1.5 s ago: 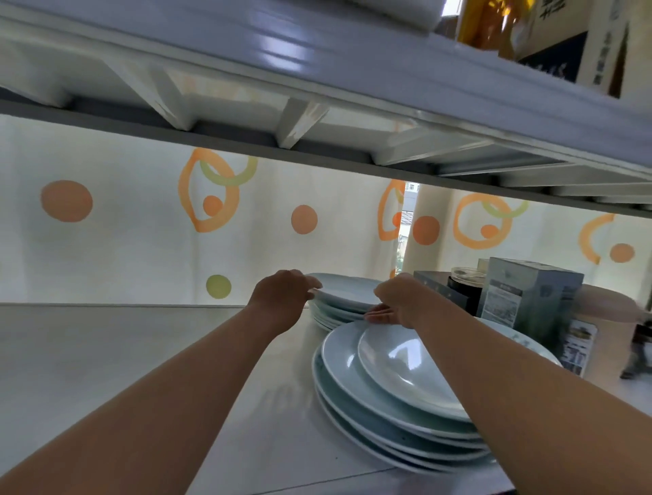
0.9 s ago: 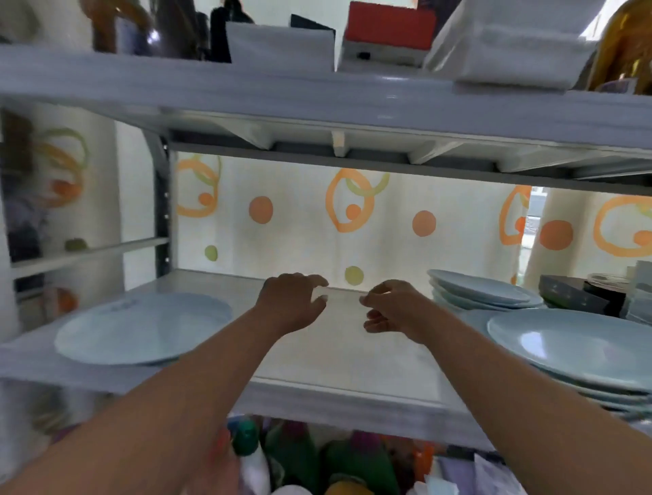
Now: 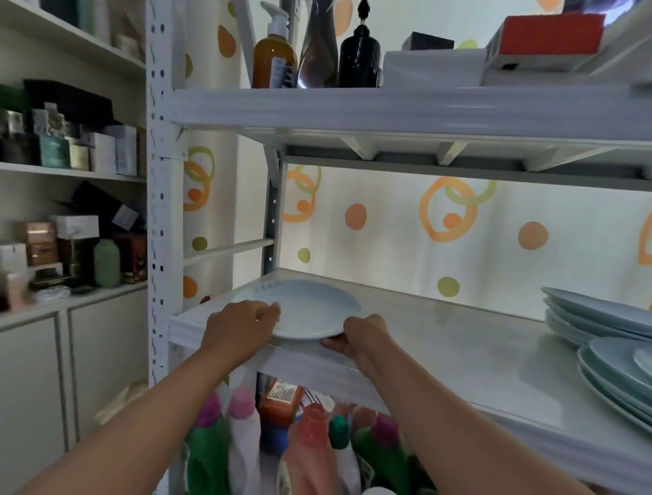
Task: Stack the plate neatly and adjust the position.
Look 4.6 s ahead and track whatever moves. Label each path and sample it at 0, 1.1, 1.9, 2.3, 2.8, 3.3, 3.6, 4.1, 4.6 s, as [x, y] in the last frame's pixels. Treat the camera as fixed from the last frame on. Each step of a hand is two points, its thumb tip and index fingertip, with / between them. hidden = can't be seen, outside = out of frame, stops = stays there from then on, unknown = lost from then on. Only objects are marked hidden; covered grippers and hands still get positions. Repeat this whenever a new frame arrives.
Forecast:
large pale blue plate: [297, 308] outside outside outside outside outside outside outside outside
stack of large pale blue plates: [624, 380] [624, 380] [624, 380] [624, 380] [624, 380] outside outside outside outside
left hand: [275, 299]/[275, 323] [626, 315]/[623, 335] outside outside [581, 318]/[566, 302] [620, 321]/[593, 318] [606, 321]/[605, 325] [591, 329]/[609, 336] [592, 324]/[585, 331]
right hand: [340, 333]/[340, 324] outside outside outside outside outside outside outside outside

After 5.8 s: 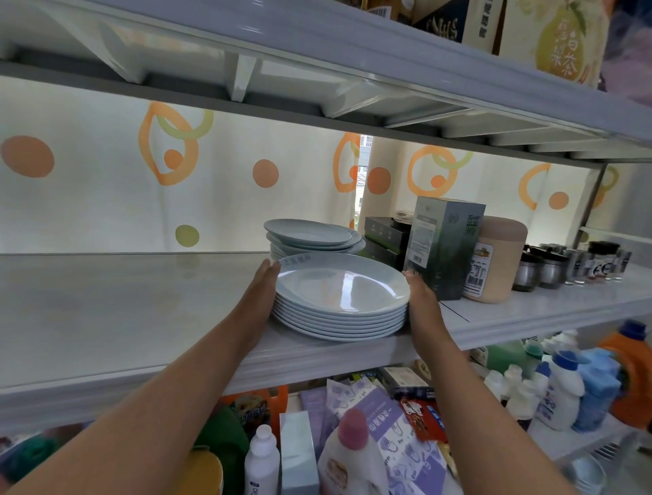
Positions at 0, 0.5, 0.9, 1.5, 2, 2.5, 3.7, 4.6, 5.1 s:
left hand: [277, 260]/[296, 263] [286, 272]/[291, 260] [281, 273]/[295, 274] [266, 262]/[283, 273] [257, 214]/[259, 208] [261, 226]/[268, 217] [261, 226]/[262, 217] [267, 229]/[268, 222] [272, 229]/[279, 231]
right hand: [406, 271]/[388, 276] [403, 274]/[389, 272] [409, 276]/[387, 273] [397, 267]/[390, 266] [358, 218]/[357, 227] [376, 215]/[362, 222] [369, 223]/[362, 221] [368, 225]/[364, 229] [360, 230]/[355, 239]

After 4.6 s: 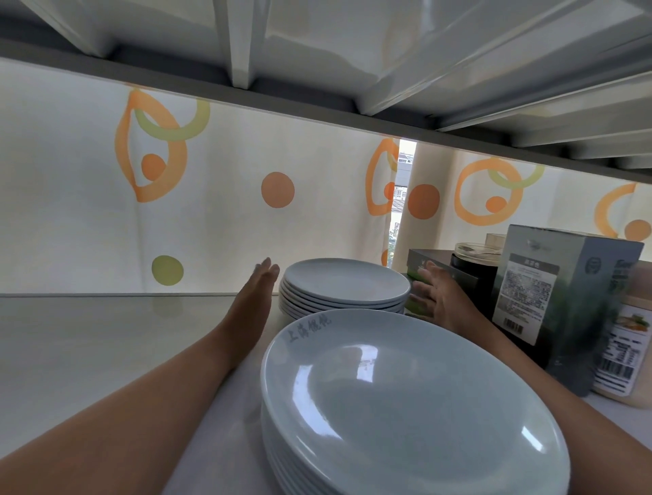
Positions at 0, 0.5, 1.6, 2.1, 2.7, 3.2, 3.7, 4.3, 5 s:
large pale blue plate: [413, 403] [413, 403] [413, 403] [413, 403] [414, 400] [367, 404] [121, 391] outside outside
stack of large pale blue plates: [402, 449] [402, 449] [402, 449] [402, 449] [400, 454] [367, 454] [166, 454] outside outside
left hand: [275, 268]/[276, 256] [282, 268]/[292, 269] [291, 275]/[311, 283] [287, 270]/[305, 277] [279, 342]/[315, 359] [203, 399]/[210, 350] outside outside outside
right hand: [422, 264]/[412, 267] [410, 271]/[397, 280] [415, 263]/[400, 277] [412, 275]/[395, 285] [485, 345]/[465, 354] [472, 372]/[438, 379] [286, 364]/[256, 371] [116, 341]/[100, 335] [204, 301]/[181, 315]

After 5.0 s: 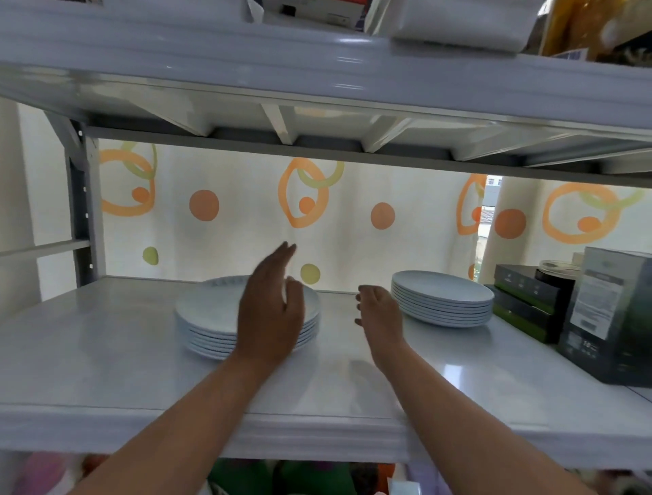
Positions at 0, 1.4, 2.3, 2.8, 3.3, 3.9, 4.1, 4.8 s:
large pale blue plate: [232, 304] [232, 304] [232, 304] [232, 304] [232, 304] [232, 304] [232, 304] [253, 303]
stack of large pale blue plates: [229, 335] [229, 335] [229, 335] [229, 335] [229, 335] [229, 335] [229, 335] [253, 339]
stack of small pale blue plates: [441, 305] [436, 311] [390, 339] [387, 334] [384, 333] stops
small pale blue plate: [442, 287] [434, 289] [388, 308] [385, 306] stops
left hand: [287, 275]/[291, 244] [413, 292]/[407, 297] [353, 318]/[347, 307] [351, 312]/[338, 305] [354, 320]/[333, 290] [313, 295]/[317, 289] [219, 274]/[227, 266] [197, 299]/[192, 286]
right hand: [364, 290]/[353, 297] [476, 301]/[476, 315] [442, 321]/[433, 338] [436, 316]/[431, 320] [432, 310]/[429, 309] [433, 310]/[433, 307] [439, 315]/[429, 320] [442, 315]/[425, 313]

